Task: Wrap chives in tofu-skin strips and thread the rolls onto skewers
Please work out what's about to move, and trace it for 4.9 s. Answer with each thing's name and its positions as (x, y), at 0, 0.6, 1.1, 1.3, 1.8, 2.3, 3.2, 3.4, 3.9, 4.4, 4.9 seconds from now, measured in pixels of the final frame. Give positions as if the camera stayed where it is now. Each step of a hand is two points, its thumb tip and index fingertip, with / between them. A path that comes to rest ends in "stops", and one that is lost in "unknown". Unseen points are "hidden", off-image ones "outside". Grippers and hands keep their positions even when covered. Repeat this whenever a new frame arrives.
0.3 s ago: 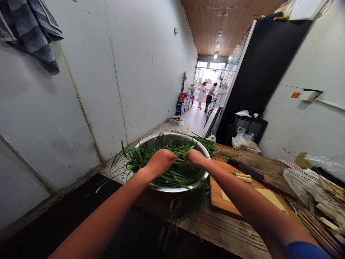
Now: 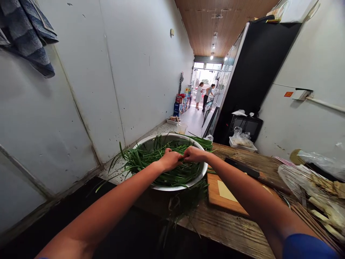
small bunch of chives: (181, 158) (185, 146) (188, 146) (188, 143) (174, 107) (199, 141) (206, 148) (206, 149) (203, 149) (205, 151) (208, 154)
left hand: (182, 162)/(184, 161) (181, 149)/(179, 153) (185, 150)/(183, 153) (187, 146)/(186, 148) (177, 102)/(179, 105) (198, 145)/(197, 149) (206, 153)/(201, 155) (207, 154)/(200, 157) (206, 154)/(201, 157) (208, 155)/(201, 158) (210, 158)/(201, 162)
right hand: (186, 161)/(187, 163) (200, 151)/(195, 141) (195, 150)/(194, 142) (190, 151)/(188, 145) (174, 169)/(172, 164) (213, 151)/(218, 136) (219, 150)/(218, 139) (217, 152)/(215, 139) (219, 156)/(216, 141) (214, 156)/(211, 146) (215, 152)/(212, 151)

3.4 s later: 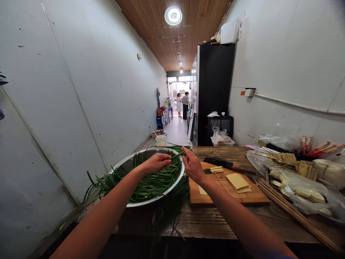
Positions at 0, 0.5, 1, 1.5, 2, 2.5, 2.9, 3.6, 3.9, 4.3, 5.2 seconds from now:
small bunch of chives: (174, 157) (173, 158) (175, 159) (175, 161) (175, 162) (184, 163) (206, 167) (226, 171) (218, 174) (211, 172) (210, 185)
left hand: (174, 161)/(171, 165) (174, 162)/(173, 166) (175, 162)/(172, 166) (176, 164)/(171, 170) (175, 163)/(171, 169) (187, 165)/(181, 171) (207, 169)/(206, 173) (226, 173)/(225, 176) (220, 173)/(220, 178) (212, 173)/(208, 180) (210, 185)/(211, 187)
right hand: (184, 157)/(181, 147) (189, 160)/(184, 148) (183, 161)/(180, 153) (180, 158)/(180, 158) (181, 158)/(180, 157) (185, 166)/(188, 165) (211, 171)/(211, 170) (229, 172)/(228, 174) (222, 171)/(220, 172) (215, 176)/(211, 168) (213, 186)/(214, 188)

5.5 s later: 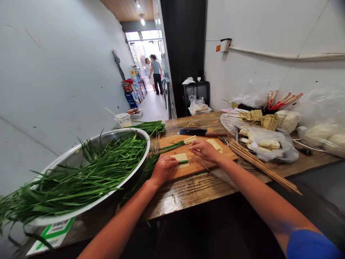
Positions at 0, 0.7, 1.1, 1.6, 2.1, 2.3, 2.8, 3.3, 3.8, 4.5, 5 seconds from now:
small bunch of chives: (182, 163) (181, 162) (182, 163) (181, 163) (181, 163) (150, 166) stops
right hand: (190, 154)/(189, 155) (187, 162)/(189, 165) (186, 166)/(188, 165) (185, 163)/(187, 165) (185, 163)/(188, 165) (185, 162)/(185, 163) stops

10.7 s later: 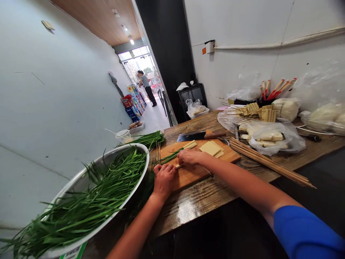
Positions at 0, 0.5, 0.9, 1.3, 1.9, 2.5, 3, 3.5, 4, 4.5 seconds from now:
bamboo skewer with chive tofu rolls: (190, 145) (190, 145) (190, 147) (189, 139) (193, 197) (185, 182) (185, 179) stops
right hand: (183, 164)/(183, 166) (181, 165)/(183, 165) (190, 153)/(193, 153) (193, 147)/(194, 148) (201, 214)/(208, 220) (191, 196)/(192, 202) (189, 192)/(188, 196) stops

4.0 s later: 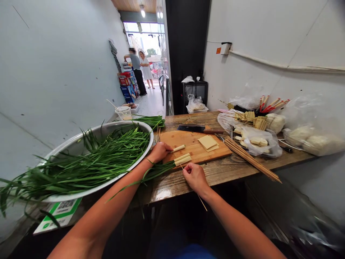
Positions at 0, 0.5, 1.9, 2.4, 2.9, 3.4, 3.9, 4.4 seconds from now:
tofu-skin sheet: (179, 148) (179, 148) (178, 148) (178, 147) (177, 147) (178, 146) (178, 147) (170, 138)
small bunch of chives: hidden hidden (155, 157) (156, 166) (158, 162) (166, 155) (166, 154) (158, 143)
bamboo skewer with chive tofu rolls: (183, 160) (183, 160) (181, 158) (179, 153) (178, 152) (180, 150) (179, 151) (171, 141)
left hand: (170, 152)/(174, 151) (169, 151)/(174, 151) (170, 151)/(174, 150) (169, 151)/(173, 150) (168, 151)/(173, 151) (168, 152)/(171, 154) (160, 161)/(164, 161) (166, 177)/(172, 170)
right hand: (185, 170)/(183, 173) (185, 170)/(183, 173) (183, 167)/(182, 169) (182, 161)/(180, 163) (181, 160)/(180, 162) (184, 158)/(184, 160) (190, 168)/(189, 170) (178, 154)/(178, 156)

